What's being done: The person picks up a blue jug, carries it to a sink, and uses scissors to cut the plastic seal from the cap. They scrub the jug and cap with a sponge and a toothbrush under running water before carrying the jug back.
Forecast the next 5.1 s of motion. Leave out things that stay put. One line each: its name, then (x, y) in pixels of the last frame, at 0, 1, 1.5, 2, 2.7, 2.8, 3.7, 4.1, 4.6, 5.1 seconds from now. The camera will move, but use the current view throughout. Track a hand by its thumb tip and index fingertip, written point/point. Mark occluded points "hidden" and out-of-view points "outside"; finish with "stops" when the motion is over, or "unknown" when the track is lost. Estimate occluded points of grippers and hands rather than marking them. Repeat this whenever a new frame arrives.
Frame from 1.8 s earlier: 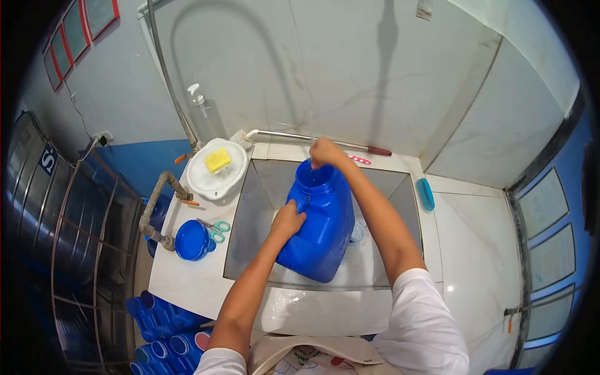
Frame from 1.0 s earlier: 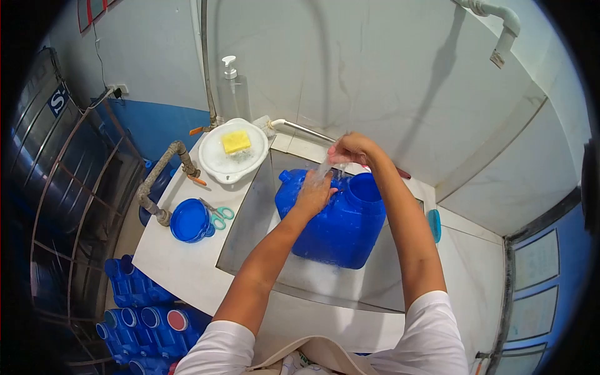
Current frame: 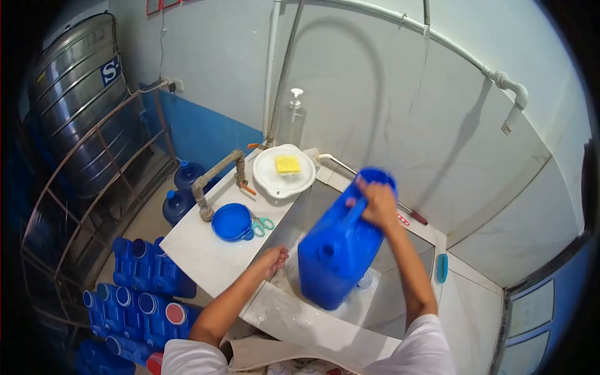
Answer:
large blue plastic jug: (342, 242) (296, 177) (313, 161) (320, 169) (344, 205) (358, 205) (428, 252) (426, 250) stops
left hand: (283, 242)/(289, 248) (198, 220)/(217, 225) (196, 202)/(214, 203) (217, 208)/(230, 206) (233, 185)/(237, 179) (268, 178)/(263, 162) (249, 162)/(251, 162) (247, 162)/(243, 158) (249, 170)/(241, 156) (252, 173)/(240, 156)
right hand: (351, 201)/(361, 179) (395, 106)/(399, 113) (410, 100)/(407, 107) (401, 104)/(403, 111) (417, 197)/(420, 188) (420, 216)/(421, 208) (390, 269)/(384, 258) stops

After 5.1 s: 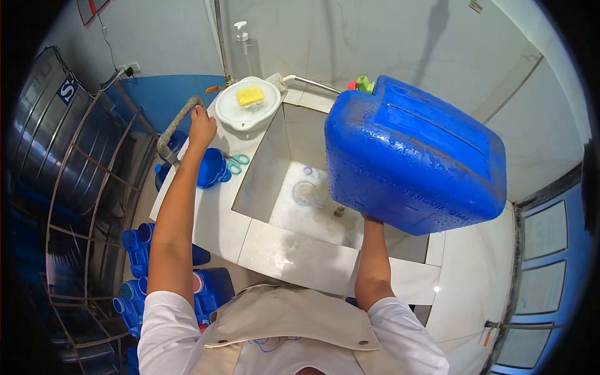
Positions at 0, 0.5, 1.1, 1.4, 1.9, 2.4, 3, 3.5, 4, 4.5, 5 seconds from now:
large blue plastic jug: (414, 157) (401, 155) (406, 155) (403, 155) (406, 154) (403, 116) (420, 154) (361, 199) (380, 204) (387, 204) (380, 210)
small blue screw cap: (225, 175) (225, 175) (225, 175) (225, 175) (225, 175) (225, 175) hidden hidden (339, 134) (341, 141) (330, 165)
left hand: (211, 114)/(196, 102) (212, 115)/(197, 103) (211, 117)/(197, 103) (211, 116)/(197, 103) (219, 130)/(211, 113) (278, 106)/(268, 93) (240, 172)/(244, 161) (229, 172)/(234, 164) (341, 124)/(343, 126) (345, 136)/(347, 139) (336, 155)/(338, 158)
right hand: (383, 181)/(373, 171) (385, 185)/(375, 174) (388, 185)/(376, 172) (389, 186)/(377, 172) (382, 183)/(374, 172) (391, 169)/(380, 155) (431, 200)/(424, 184) (426, 184)/(434, 180) (406, 195)/(410, 187) (403, 204)/(409, 194) (392, 214)/(403, 200)

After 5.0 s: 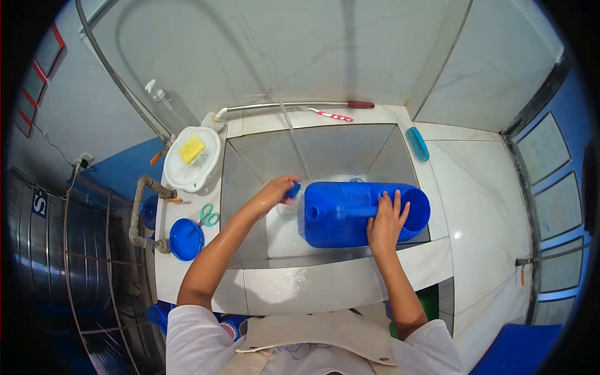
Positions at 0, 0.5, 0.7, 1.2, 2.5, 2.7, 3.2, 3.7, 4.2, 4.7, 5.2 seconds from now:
large blue plastic jug: (362, 214) (352, 221) (352, 224) (348, 227) (352, 225) (357, 224) (347, 226) stops
large round blue lid: (186, 239) (186, 239) (186, 239) (186, 239) (186, 239) (184, 238) (290, 145) (287, 143) (277, 134) (292, 146) (281, 117)
small blue screw cap: (292, 190) (293, 220) (293, 225) hidden (330, 237) stops
left hand: (293, 180)/(297, 180) (303, 224)/(290, 224) (303, 227)/(289, 227) (298, 251)/(298, 233) (223, 242)/(213, 233) (194, 254)/(193, 253) (270, 128)/(276, 131) (280, 118)/(281, 124) (281, 161)/(284, 156) (281, 121)/(282, 126) (277, 140)/(279, 136)
right hand: (376, 215)/(381, 197) (363, 224)/(366, 211) (361, 228)/(363, 216) (360, 231)/(360, 223) (385, 234)/(385, 218) (394, 219)/(388, 212) (275, 104)/(276, 108) (274, 100)/(271, 106) (274, 99)/(270, 104) (272, 97)/(268, 103) (295, 139)/(289, 133)

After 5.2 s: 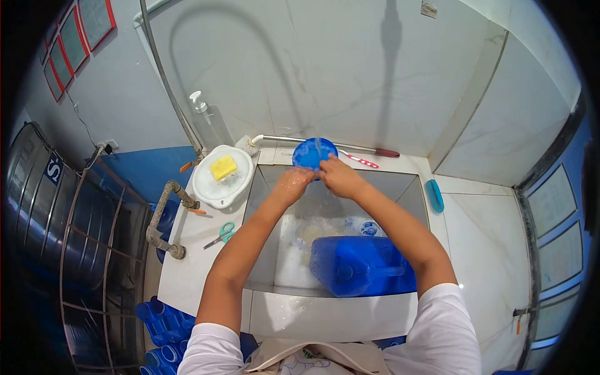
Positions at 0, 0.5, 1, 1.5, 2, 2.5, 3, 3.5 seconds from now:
large blue plastic jug: (363, 265) (364, 262) (335, 255) (337, 242) (337, 246) (349, 248) (334, 246) (118, 374)
large round blue lid: (315, 155) (321, 159) (330, 154) (394, 199) (372, 233) (388, 250) (385, 227) hidden
small blue screw cap: (346, 273) (345, 273) (273, 254) (274, 239) (276, 242) (289, 239) (261, 265) hidden
left hand: (309, 176)/(312, 172) (386, 281)/(386, 277) (324, 260)/(319, 249) (326, 235)/(320, 227) (331, 244)/(326, 236) (346, 251)/(342, 242) (331, 259)/(324, 251) unknown
right hand: (326, 178)/(320, 172) (323, 185)/(314, 181) (331, 166)/(328, 158) (405, 178)/(402, 180) (356, 246)/(356, 212) (378, 270)/(368, 238) (412, 217)/(421, 189) unknown

